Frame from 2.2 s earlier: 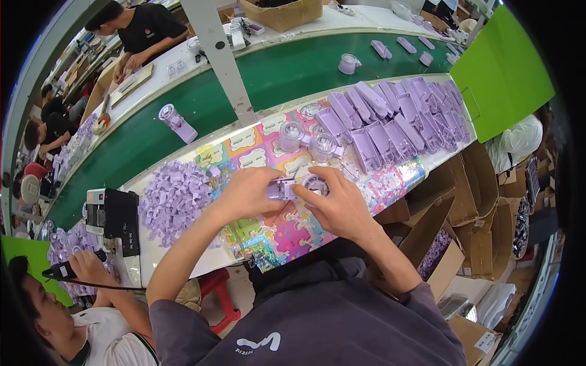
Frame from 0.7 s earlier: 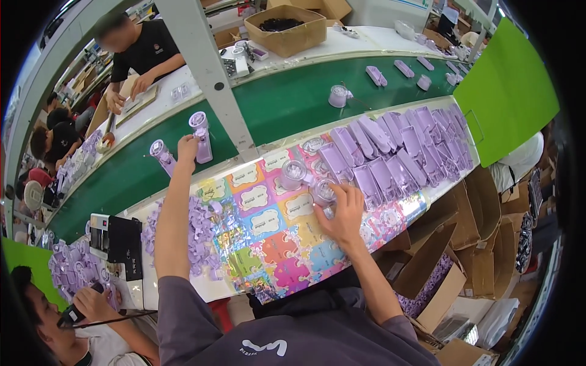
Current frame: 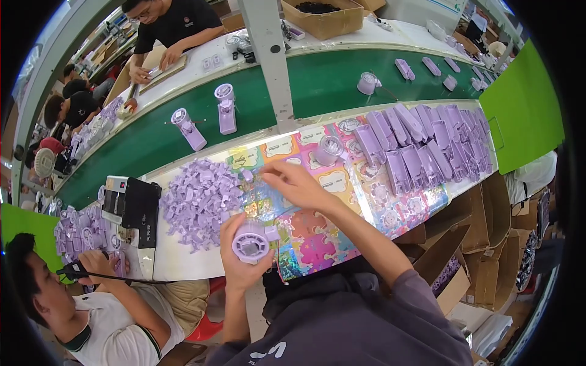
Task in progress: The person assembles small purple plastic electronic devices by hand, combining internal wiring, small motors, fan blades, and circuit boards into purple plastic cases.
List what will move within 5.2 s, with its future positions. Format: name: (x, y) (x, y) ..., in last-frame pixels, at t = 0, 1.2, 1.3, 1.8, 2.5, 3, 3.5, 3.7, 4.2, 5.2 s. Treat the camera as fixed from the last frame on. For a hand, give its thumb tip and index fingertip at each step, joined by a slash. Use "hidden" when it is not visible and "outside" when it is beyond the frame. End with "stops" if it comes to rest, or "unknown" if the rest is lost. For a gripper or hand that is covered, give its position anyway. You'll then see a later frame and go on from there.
purple round fan head: (250, 244) (290, 230) (286, 229) (300, 240) (349, 228) (378, 218) (377, 221) (385, 217) (367, 204) (211, 105)
purple fan handle shell: (370, 145) (370, 145) (370, 145) (370, 145) (370, 145) (369, 148) (348, 175) (328, 196) (327, 202) (207, 133)
small purple plastic clip: hidden (311, 225) (308, 220) (311, 216) (365, 218) (362, 217) (359, 215) (359, 216) (343, 204) hidden
left hand: (271, 249)/(245, 216) (302, 241)/(286, 212) (304, 241)/(285, 212) (303, 227)/(303, 217) (356, 216)/(356, 212) (357, 157)/(361, 149) (336, 191)/(350, 162) (322, 210)/(336, 180) (328, 215)/(333, 191) (207, 120)/(205, 121)
right hand: (264, 184)/(261, 178) (310, 225)/(308, 212) (310, 225)/(308, 210) (312, 225)/(313, 194) (365, 225)/(363, 212) (383, 209)/(394, 196) (366, 238)/(371, 216) (371, 230)/(373, 207) (366, 215)/(349, 192) (331, 189)/(338, 167)

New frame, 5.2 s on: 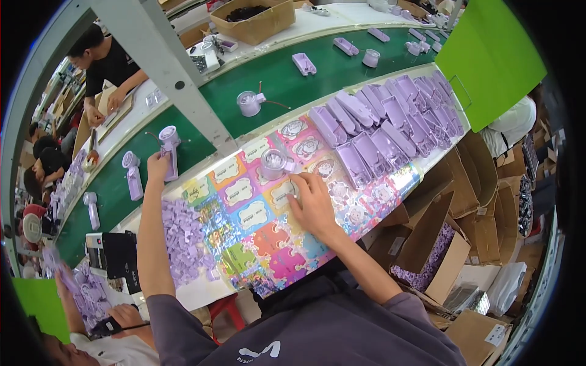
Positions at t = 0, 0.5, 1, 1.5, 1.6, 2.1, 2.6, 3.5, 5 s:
purple round fan head: (168, 136) (131, 169) stops
purple round fan head: (274, 164) (275, 166) (220, 288) (218, 279) (219, 277) (236, 262) (251, 263) (244, 265) (292, 235)
small purple plastic clip: hidden hidden hidden (221, 237) (228, 227) (238, 232) (255, 239) (268, 251) (303, 210)
left hand: (168, 153)/(167, 153) (235, 184)/(228, 154) (241, 290)/(227, 269) (234, 277)/(222, 262) (237, 274)/(225, 259) (250, 256)/(243, 238) (269, 260)/(256, 238) (255, 261)/(257, 245) (222, 181)/(217, 175)
right hand: (294, 197)/(294, 174) (285, 179)/(291, 160) (246, 234)/(243, 227) (228, 234)/(225, 225) (234, 224)/(231, 217) (249, 234)/(250, 229) (264, 243)/(260, 231) (278, 246)/(262, 245) (305, 206)/(300, 201)

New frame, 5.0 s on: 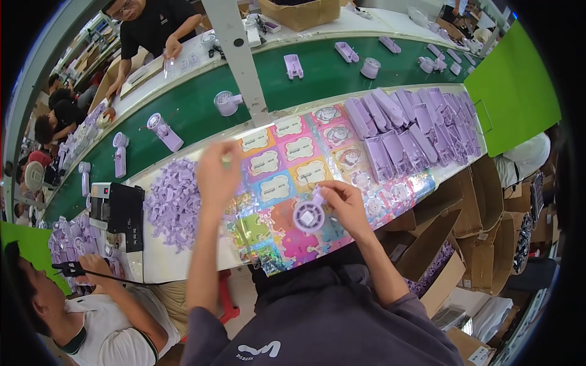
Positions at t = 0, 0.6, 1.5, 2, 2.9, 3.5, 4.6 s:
purple round fan head: (309, 216) (325, 206) (301, 218) (296, 217) (315, 198) (347, 203) (319, 209)
purple fan handle shell: (293, 66) (293, 66) (280, 66) (280, 69) (336, 112) (301, 200) (291, 214)
purple round fan head: (226, 102) (220, 120) (272, 160) stops
small purple plastic clip: (319, 195) (330, 188) (317, 196) (318, 194) (319, 182) (329, 193) (306, 212)
left hand: (242, 153)/(238, 146) (230, 126)/(226, 112) (283, 94)/(280, 83) (281, 91)/(276, 76) (312, 131)/(322, 104) (293, 223)/(299, 187) (298, 224)/(302, 202)
right hand: (321, 191)/(316, 186) (336, 183)/(332, 181) (324, 189)/(323, 185) (324, 187)/(322, 184) (310, 214)/(314, 191) (339, 214)/(347, 184) (328, 221)/(313, 203)

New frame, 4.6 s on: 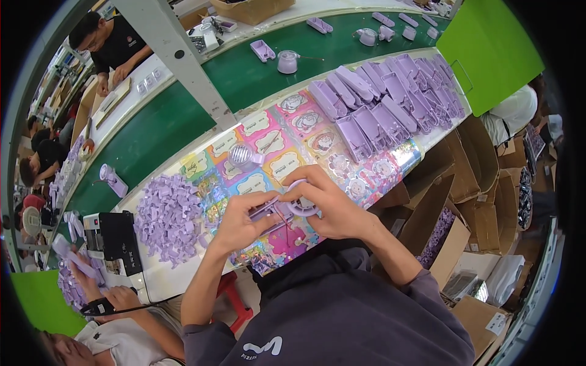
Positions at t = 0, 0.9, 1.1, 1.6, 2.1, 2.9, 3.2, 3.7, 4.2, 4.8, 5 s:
purple round fan head: (302, 199) (142, 123) stops
purple fan handle shell: (266, 211) (148, 144) stops
purple round fan head: (242, 156) (242, 156) (251, 162) (261, 215) (259, 206) (255, 219) (255, 221) (262, 219) (277, 162) stops
purple fan handle shell: (263, 50) (263, 50) (263, 50) (263, 50) (263, 50) (263, 50) (263, 50) (263, 50) (263, 50) (215, 96) (183, 133)
small purple plastic clip: hidden hidden hidden hidden (199, 198) (268, 204) (267, 207) (268, 197) (281, 144) (288, 145) (283, 143)
left hand: (279, 219)/(280, 196) (173, 118)/(160, 118) (181, 124)/(170, 118) (279, 216)/(258, 193) (282, 212)/(258, 185) (274, 223)/(260, 200) (264, 214)/(260, 205) (248, 195)/(247, 191) (202, 102)/(202, 87) (207, 108)/(203, 102) (190, 138)/(183, 135)
right hand: (308, 211)/(287, 197) (263, 179)/(251, 159) (270, 171)/(262, 152) (245, 190)/(242, 180) (218, 214)/(210, 206) (276, 207)/(265, 193) (271, 211)/(264, 199) (272, 195)/(266, 188) (286, 138)/(289, 140) stops

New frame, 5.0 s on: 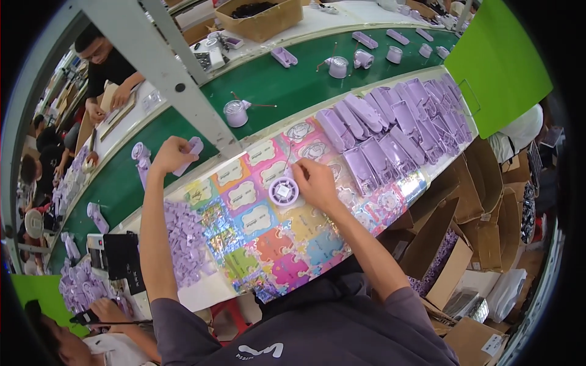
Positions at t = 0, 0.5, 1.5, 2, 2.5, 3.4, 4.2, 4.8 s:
purple round fan head: (284, 191) (281, 200) (304, 221) (322, 227) (300, 258) (174, 147) (130, 152) (130, 152)
purple fan handle shell: (188, 155) (257, 237) (255, 236) (258, 237) (273, 250) (177, 177) (134, 179) (134, 179)
purple round fan head: (236, 113) (236, 113) (236, 113) (236, 113) (236, 113) (236, 113) (186, 151) (199, 285)
small purple plastic clip: (289, 172) (295, 168) (300, 192) (309, 213) (286, 232) hidden hidden hidden
left hand: (195, 160)/(188, 156) (267, 239)/(259, 229) (267, 237)/(263, 228) (264, 237)/(251, 204) (287, 252)/(280, 221) (183, 164)/(183, 164) (204, 152)/(199, 133) (215, 270)/(210, 249)
right hand: (293, 166)/(296, 168) (299, 163)/(301, 161) (315, 222)/(303, 206) (329, 223)/(313, 205) (312, 235)/(286, 232) (301, 213)/(299, 190) (297, 213)/(294, 202) (214, 225)/(209, 217)

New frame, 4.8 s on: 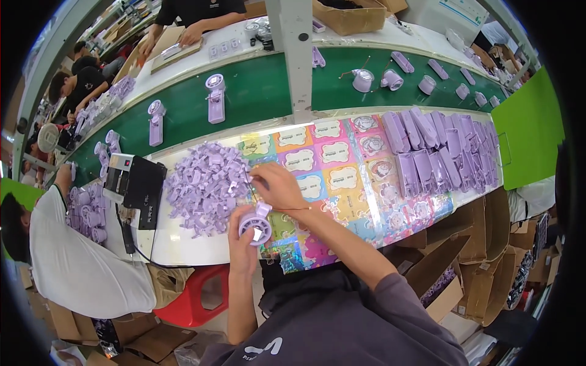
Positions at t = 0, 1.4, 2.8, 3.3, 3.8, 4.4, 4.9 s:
purple round fan head: (255, 228) (292, 226) (331, 178) (334, 181) (337, 175) (356, 200) (345, 194)
purple fan handle shell: (318, 58) (318, 58) (318, 58) (292, 50) (306, 120) (322, 182) (320, 192)
small purple plastic clip: (248, 178) (301, 206) (334, 163) (335, 168) (335, 181) (334, 200) (323, 194)
left hand: (248, 226)/(246, 205) (290, 210)/(293, 206) (265, 89)/(268, 73) (263, 73)/(271, 62) (275, 162)/(280, 141) (305, 204)/(314, 177) (316, 210)/(317, 189)
right hand: (256, 184)/(253, 174) (306, 217)/(294, 199) (342, 159)/(342, 160) (344, 161)/(345, 162) (326, 191)/(338, 163) (348, 218)/(344, 196) (343, 214)/(329, 191)

